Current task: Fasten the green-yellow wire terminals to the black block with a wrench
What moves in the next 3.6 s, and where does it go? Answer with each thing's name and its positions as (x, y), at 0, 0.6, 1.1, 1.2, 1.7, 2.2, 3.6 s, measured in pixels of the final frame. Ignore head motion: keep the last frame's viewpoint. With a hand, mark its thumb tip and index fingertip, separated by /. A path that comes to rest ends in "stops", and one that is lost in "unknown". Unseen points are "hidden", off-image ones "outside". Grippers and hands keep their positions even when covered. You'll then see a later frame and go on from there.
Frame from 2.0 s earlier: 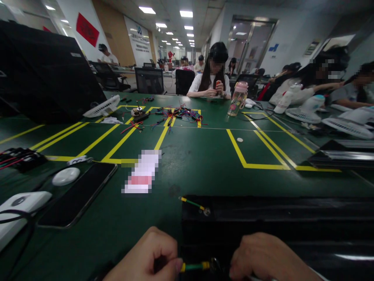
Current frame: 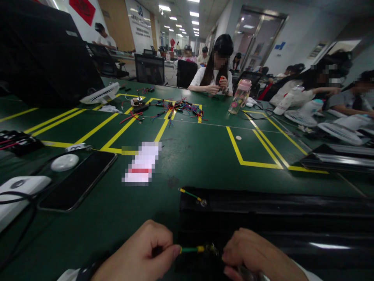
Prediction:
silver wrench: (244, 272) (256, 260) (242, 265) (240, 266) (248, 252) (221, 259) (223, 256)
right hand: (230, 264)/(224, 268) (238, 256)/(234, 263) unknown

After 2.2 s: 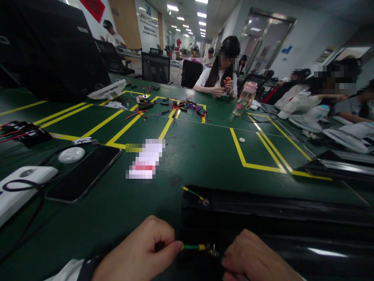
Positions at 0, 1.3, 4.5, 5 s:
silver wrench: (222, 258) (223, 255) hidden (241, 257)
right hand: (223, 269)/(223, 273) (222, 275)/(231, 279) unknown

